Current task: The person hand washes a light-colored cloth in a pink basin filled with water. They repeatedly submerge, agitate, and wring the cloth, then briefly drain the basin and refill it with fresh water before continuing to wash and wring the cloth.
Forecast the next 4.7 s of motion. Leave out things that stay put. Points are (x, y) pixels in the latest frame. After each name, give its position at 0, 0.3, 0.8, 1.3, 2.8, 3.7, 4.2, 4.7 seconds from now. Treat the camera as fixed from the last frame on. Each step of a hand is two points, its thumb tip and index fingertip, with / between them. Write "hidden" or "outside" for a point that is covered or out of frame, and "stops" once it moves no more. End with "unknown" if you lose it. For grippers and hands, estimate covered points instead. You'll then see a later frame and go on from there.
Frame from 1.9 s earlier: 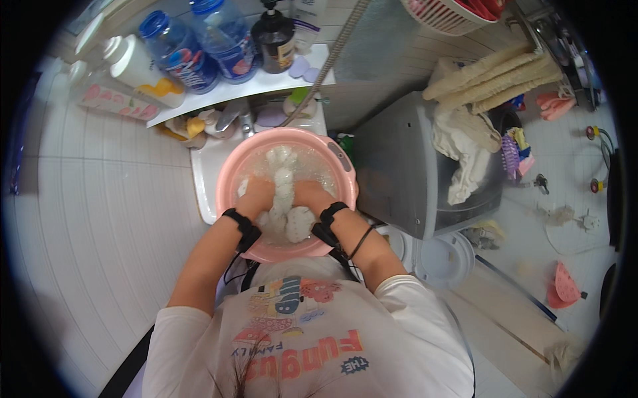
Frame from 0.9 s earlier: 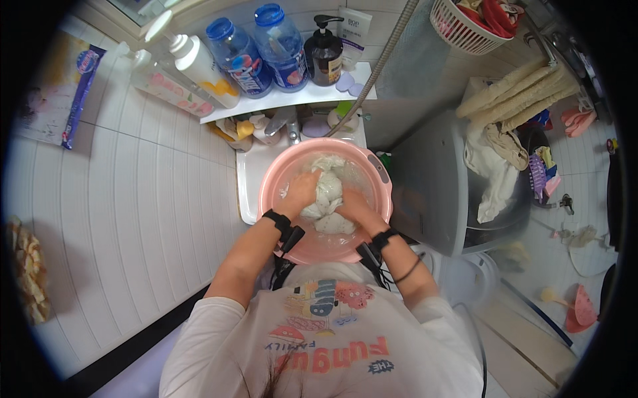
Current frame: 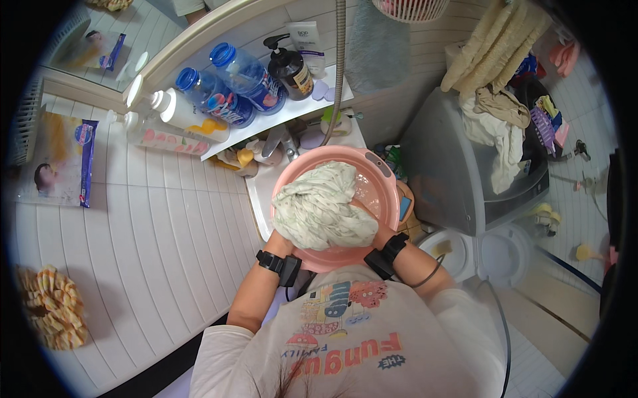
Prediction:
light patterned cloth: (321, 207) (317, 203) (325, 205) (326, 206) (335, 197) (315, 205) (313, 197) (335, 202)
left hand: (302, 197)/(311, 189) (304, 181)/(314, 173) (304, 204)/(312, 196) (305, 205)/(298, 182) (337, 235)/(325, 191) (312, 199)/(316, 179) (279, 191)/(278, 170) (323, 226)/(321, 198)
right hand: (346, 199)/(331, 196) (329, 204)/(327, 179) (333, 186)/(332, 179) (357, 204)/(360, 172) (348, 220)/(351, 204) (330, 208)/(334, 168) (355, 203)/(349, 183) (343, 202)/(333, 179)

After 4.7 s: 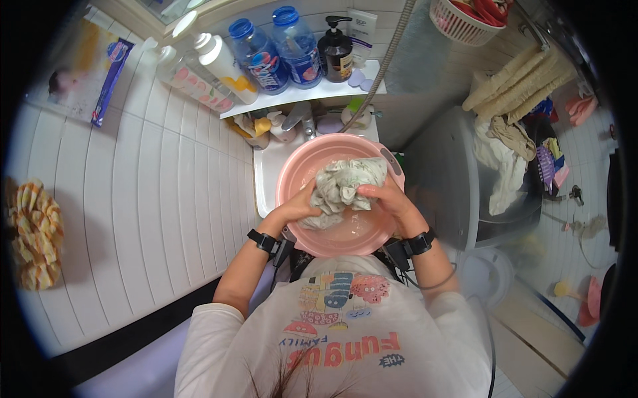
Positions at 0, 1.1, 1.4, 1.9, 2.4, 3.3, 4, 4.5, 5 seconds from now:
light patterned cloth: (345, 187) (355, 184) (340, 180) (350, 189) (343, 187) (318, 193) (331, 193) (339, 200) (331, 200)
left hand: (325, 210)/(329, 183) (312, 203)/(312, 190) (280, 178)/(284, 167) (346, 193)/(336, 155) (334, 195)/(344, 160) (310, 168)/(321, 168) (318, 194)/(329, 166) (327, 202)/(328, 199) (325, 186)/(336, 164)
right hand: (359, 186)/(350, 164) (390, 176)/(381, 161) (394, 173)/(388, 166) (357, 192)/(348, 181) (368, 188)/(363, 172) (348, 187)/(346, 178) (343, 200)/(348, 169) (350, 216)/(358, 202) (344, 212)/(346, 175)

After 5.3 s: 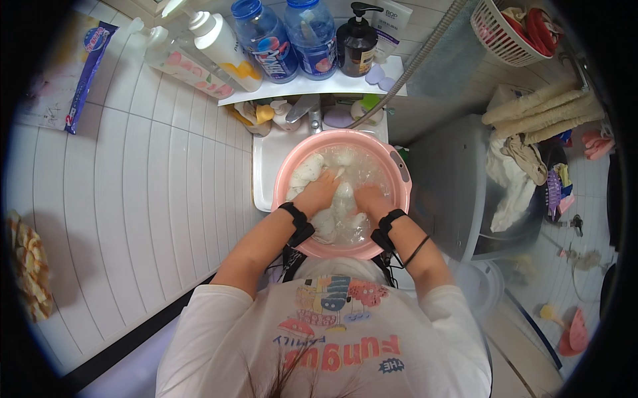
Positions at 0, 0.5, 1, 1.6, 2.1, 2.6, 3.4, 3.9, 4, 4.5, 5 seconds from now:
left hand: (327, 194)/(339, 181) (330, 182)/(334, 172) (329, 188)/(334, 172) (336, 185)/(345, 165) (335, 188)/(344, 175) (337, 193)/(345, 174) (334, 197)/(347, 177) (336, 203)/(344, 177) (339, 202)/(343, 175) (348, 192)/(351, 172) (321, 169)/(336, 160)
right hand: (355, 218)/(357, 197) (349, 200)/(344, 164) (354, 212)/(354, 174) (349, 193)/(348, 163) (352, 199)/(351, 169) (354, 203)/(350, 179) (360, 212)/(357, 180) (367, 207)/(359, 186) (366, 205)/(359, 190) (368, 174)/(365, 174) (364, 165)/(344, 162)

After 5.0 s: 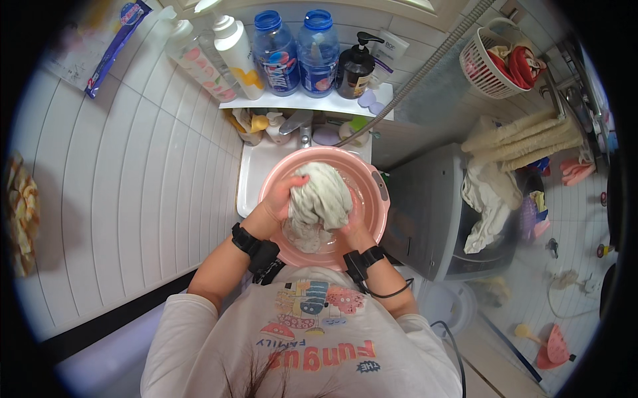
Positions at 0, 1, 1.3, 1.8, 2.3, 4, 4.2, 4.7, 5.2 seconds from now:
light patterned cloth: (319, 201) (325, 208) (329, 206) (327, 197) (329, 200) (329, 206) (327, 210) (335, 204) (334, 198)
left hand: (308, 180)/(322, 173) (351, 207)/(337, 184) (339, 177)/(335, 175) (349, 190)/(339, 155) (356, 186)/(344, 176) (319, 214)/(325, 188) (315, 200)/(320, 186) (317, 198)/(315, 175) (294, 186)/(294, 161)
right hand: (347, 182)/(328, 178) (345, 189)/(330, 183) (343, 186)/(341, 174) (344, 167)/(335, 164) (348, 173)/(336, 169) (358, 216)/(338, 200) (350, 211)/(343, 200) (374, 206)/(358, 195) (401, 196)/(394, 185)

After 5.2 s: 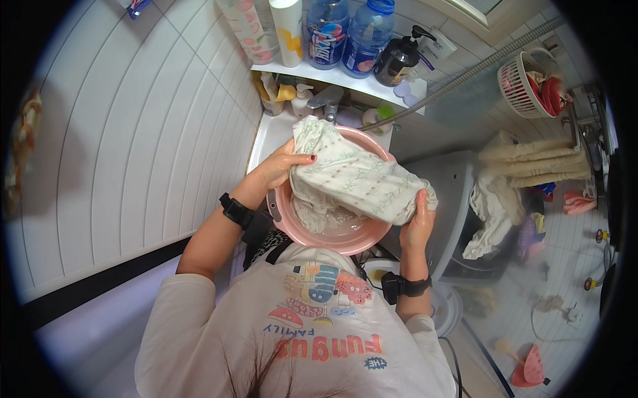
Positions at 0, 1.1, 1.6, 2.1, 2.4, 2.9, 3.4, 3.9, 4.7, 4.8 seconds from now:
light patterned cloth: (354, 179) (361, 192) (356, 202) (366, 183) (350, 184) (338, 199) (336, 198) (333, 205) (334, 199) (336, 195)
left hand: (317, 161)/(317, 136) (345, 203)/(366, 178) (341, 217)/(358, 186) (319, 175)/(329, 156) (321, 200)/(343, 177) (322, 205)/(334, 179) (322, 180)/(334, 152) (316, 200)/(320, 186) (315, 188)/(321, 181) (315, 190)/(332, 167)
right hand: (420, 189)/(414, 177) (402, 211)/(394, 209) (375, 209)/(373, 191) (407, 198)/(405, 179) (355, 207)/(350, 181) (339, 200)/(341, 174) (341, 186)/(342, 152) (339, 201)/(340, 173) (347, 196)/(346, 177) (344, 194)/(346, 170)

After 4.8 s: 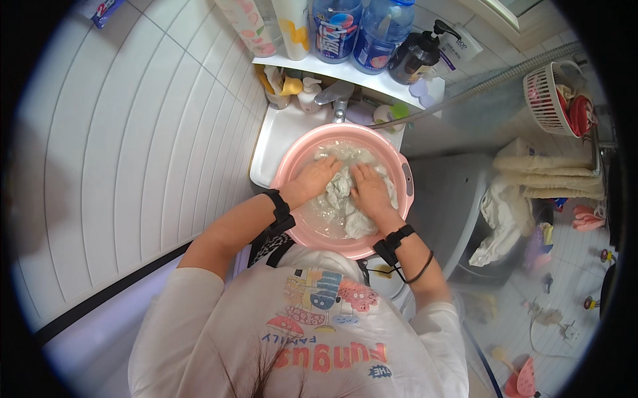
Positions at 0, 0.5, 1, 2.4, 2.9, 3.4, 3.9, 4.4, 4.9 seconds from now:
light patterned cloth: (343, 194) (343, 198) (346, 197) (348, 174) (355, 175) (362, 181) (366, 189) (347, 184) (338, 190)
left hand: (321, 188)/(340, 164) (318, 201)/(326, 185) (330, 208)/(351, 173) (345, 163)/(357, 145) (344, 152)/(348, 154) (367, 196)/(359, 155) (382, 171)/(374, 158) (327, 159)/(333, 150) (339, 211)/(348, 169)
right hand: (352, 193)/(355, 167) (348, 204)/(353, 185) (348, 219)/(359, 181) (349, 187)/(356, 164) (363, 182)/(373, 159) (382, 161)/(367, 157) (388, 172)/(384, 164) (376, 167)/(380, 168) (354, 187)/(355, 184)

